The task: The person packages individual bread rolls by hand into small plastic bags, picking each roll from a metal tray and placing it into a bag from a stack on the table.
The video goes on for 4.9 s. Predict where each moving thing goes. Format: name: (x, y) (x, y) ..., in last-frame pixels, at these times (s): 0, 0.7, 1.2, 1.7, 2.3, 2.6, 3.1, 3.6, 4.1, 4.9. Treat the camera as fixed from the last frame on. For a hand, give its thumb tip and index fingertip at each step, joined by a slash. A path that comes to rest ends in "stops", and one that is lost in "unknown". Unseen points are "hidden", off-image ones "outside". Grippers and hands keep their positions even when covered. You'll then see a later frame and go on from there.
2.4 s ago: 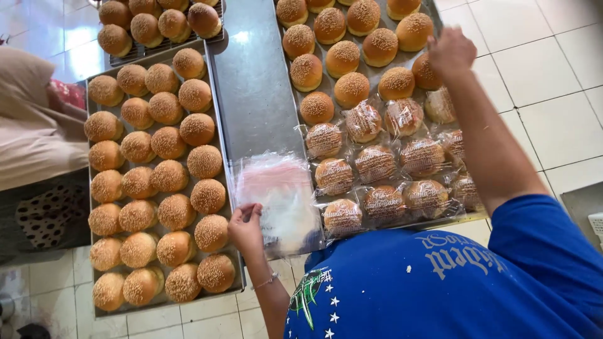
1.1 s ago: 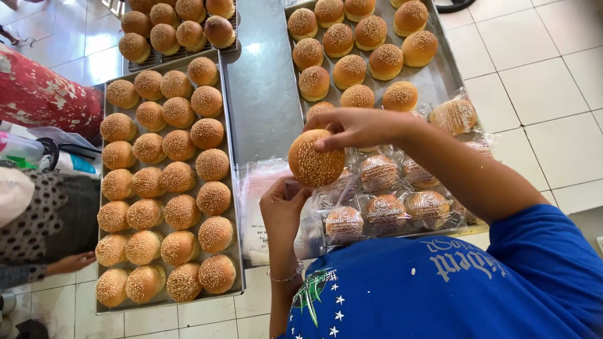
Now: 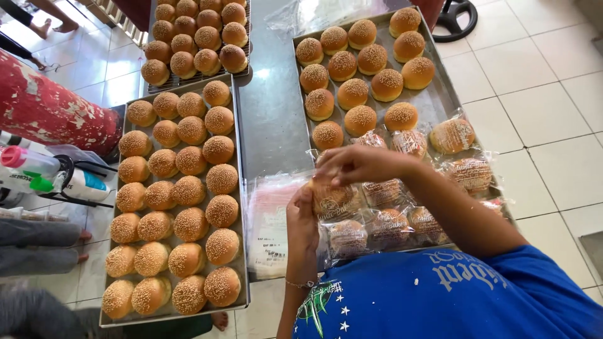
sesame bread roll: (332, 196) (334, 205) (343, 195) (330, 192) (339, 179) (395, 169) (439, 183) (480, 160) (482, 93) (486, 85)
clear printed plastic bag: (332, 196) (333, 206) (343, 195) (329, 192) (341, 179) (403, 168) (445, 183) (495, 159) (490, 92) (493, 82)
clear printed plastic bag: hidden hidden hidden hidden hidden hidden (294, 220) (294, 220) (280, 220) (292, 219)
left hand: (306, 189)/(316, 188) (301, 179)/(308, 185) (330, 185)/(324, 191) (337, 184)/(329, 190) (308, 175)/(304, 180) (322, 172)/(322, 179) (363, 206)/(362, 217) (345, 192)/(342, 196) (268, 211)/(250, 215) (275, 216)/(271, 216)
right hand: (330, 182)/(319, 180) (336, 185)/(330, 180) (331, 177)/(331, 185) (337, 181)/(338, 190) (350, 168)/(345, 162) (385, 154)/(385, 153) (414, 198)/(418, 199) (412, 176)/(404, 165) (436, 95)/(445, 90) (397, 110)/(405, 112)

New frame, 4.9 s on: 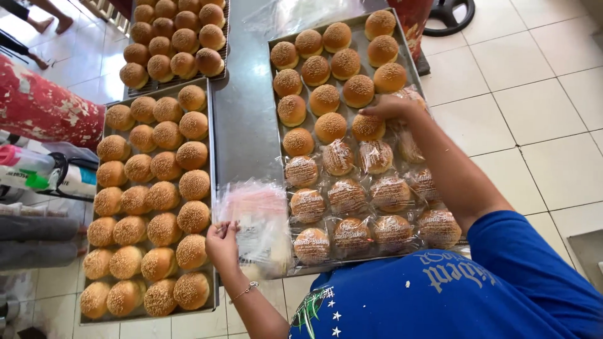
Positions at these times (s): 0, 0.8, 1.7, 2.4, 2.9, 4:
sesame bread roll: (368, 126) (328, 148) (338, 195) (329, 205) (331, 190) (346, 196)
clear printed plastic bag: (254, 226) (332, 195) (338, 202) (328, 203) (330, 188) (346, 196)
left hand: (236, 224)/(231, 224) (330, 194)/(310, 175) (337, 204)/(329, 186) (302, 173)/(315, 162) (294, 175)/(302, 171) (334, 183)/(329, 186)
right hand: (358, 118)/(370, 119) (338, 136)/(319, 125) (350, 197)/(323, 184) (316, 195)/(315, 194) (335, 173)/(339, 168) (340, 185)/(344, 187)

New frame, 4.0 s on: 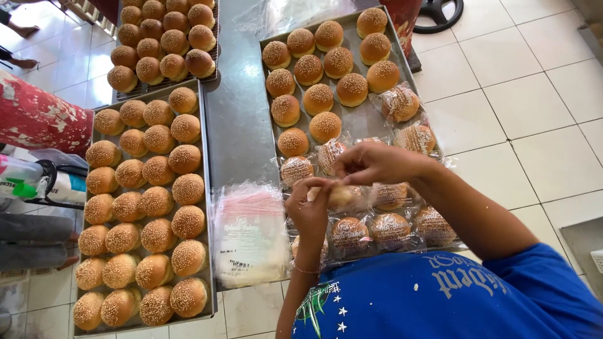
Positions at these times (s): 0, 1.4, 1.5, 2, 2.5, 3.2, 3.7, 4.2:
sesame bread roll: (346, 195) (340, 190) (340, 196) (346, 162) (349, 148) (369, 107) stops
sesame bread roll: (325, 127) (325, 127) (325, 127) (325, 127) (325, 127) (324, 122) (321, 127) (306, 147)
clear printed plastic bag: (346, 195) (341, 191) (342, 196) (347, 162) (349, 148) (368, 105) stops
clear printed plastic bag: hidden (253, 230) (253, 230) (258, 231) (256, 230) (254, 222) (256, 227) (318, 205)
left hand: (334, 182)/(329, 185) (318, 201)/(316, 208) (318, 213)/(315, 218) (248, 212)/(236, 213) (237, 226)/(225, 229) (247, 227)/(242, 226) (248, 209)/(251, 207) (310, 204)/(300, 205)
right hand: (340, 183)/(344, 186) (370, 195)/(371, 203) (368, 202)/(372, 207) (349, 154)/(356, 137) (362, 143)/(359, 140) (327, 117)/(340, 122) (316, 118)/(330, 127) (309, 124)/(303, 126)

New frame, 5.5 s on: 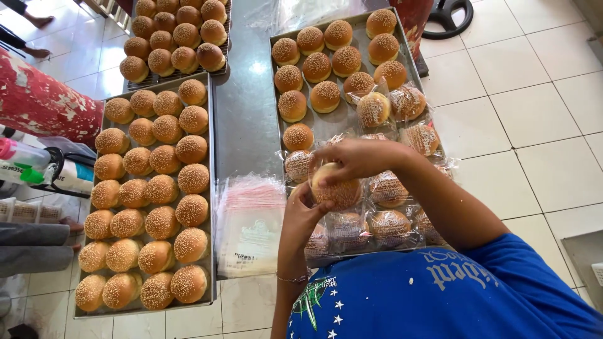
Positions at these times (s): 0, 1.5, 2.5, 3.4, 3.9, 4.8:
sesame bread roll: (335, 186) (321, 173) (312, 183) (327, 185) (313, 172) (343, 187)
clear printed plastic bag: (335, 198) (321, 171) (314, 182) (328, 185) (314, 172) (342, 187)
left hand: (339, 204)/(325, 178) (286, 158)/(287, 164) (298, 166)/(292, 170) (325, 168)/(319, 171) (286, 169)/(285, 172) (314, 182)/(316, 195)
right hand: (322, 181)/(309, 167) (352, 135)/(356, 151) (381, 117)/(378, 121) (324, 168)/(327, 173) (386, 122)/(379, 109) (368, 170)/(374, 173)

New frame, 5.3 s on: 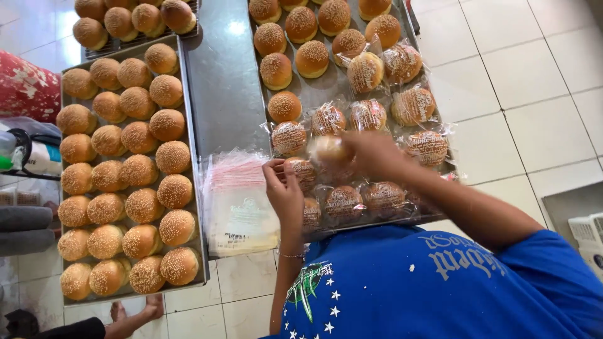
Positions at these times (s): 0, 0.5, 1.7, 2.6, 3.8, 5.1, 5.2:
sesame bread roll: (331, 153) (320, 94) (323, 83) stops
sesame bread roll: (284, 107) (284, 107) (284, 107) (286, 111) (280, 142) (306, 197) (307, 193)
clear printed plastic bag: (331, 153) (320, 92) (322, 82) stops
clear printed plastic bag: (240, 204) (240, 204) (244, 194) (246, 196) (290, 181) (309, 192) (309, 189)
left hand: (287, 162)/(284, 163) (321, 122)/(292, 118) (245, 196)/(218, 193) (247, 206)/(242, 208) (279, 180)/(271, 177) (273, 173)/(287, 171) (275, 169)/(289, 166)
right hand: (342, 168)/(348, 156) (324, 82)/(330, 87) (274, 200)/(263, 200) (279, 104)/(287, 101) (277, 126)/(263, 123) (297, 187)/(291, 182) (300, 178)/(295, 174)

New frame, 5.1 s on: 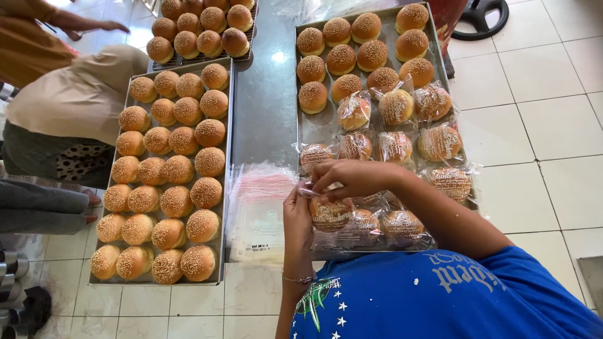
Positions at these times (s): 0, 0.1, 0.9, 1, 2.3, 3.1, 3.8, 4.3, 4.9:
sesame bread roll: (330, 211) (332, 208) (321, 196) (323, 197) (321, 178) (334, 170) (302, 122) (307, 124) (321, 122)
clear printed plastic bag: (330, 208) (331, 205) (323, 195) (324, 196) (321, 178) (334, 171) (301, 120) (306, 123) (321, 122)
left hand: (298, 186)/(311, 186) (300, 183)/(314, 182) (317, 182)/(308, 190) (321, 183)/(312, 190) (292, 165)/(292, 174) (308, 182)/(304, 190) (255, 199)/(236, 201) (247, 214)/(238, 218) (243, 210)/(242, 209)
right hand: (320, 202)/(314, 197) (323, 194)/(318, 190) (319, 175)/(317, 177) (319, 185)/(315, 186) (328, 164)/(325, 157) (366, 171)/(357, 167) (309, 113)/(307, 87) (303, 134)/(298, 110) (425, 54)/(434, 72)

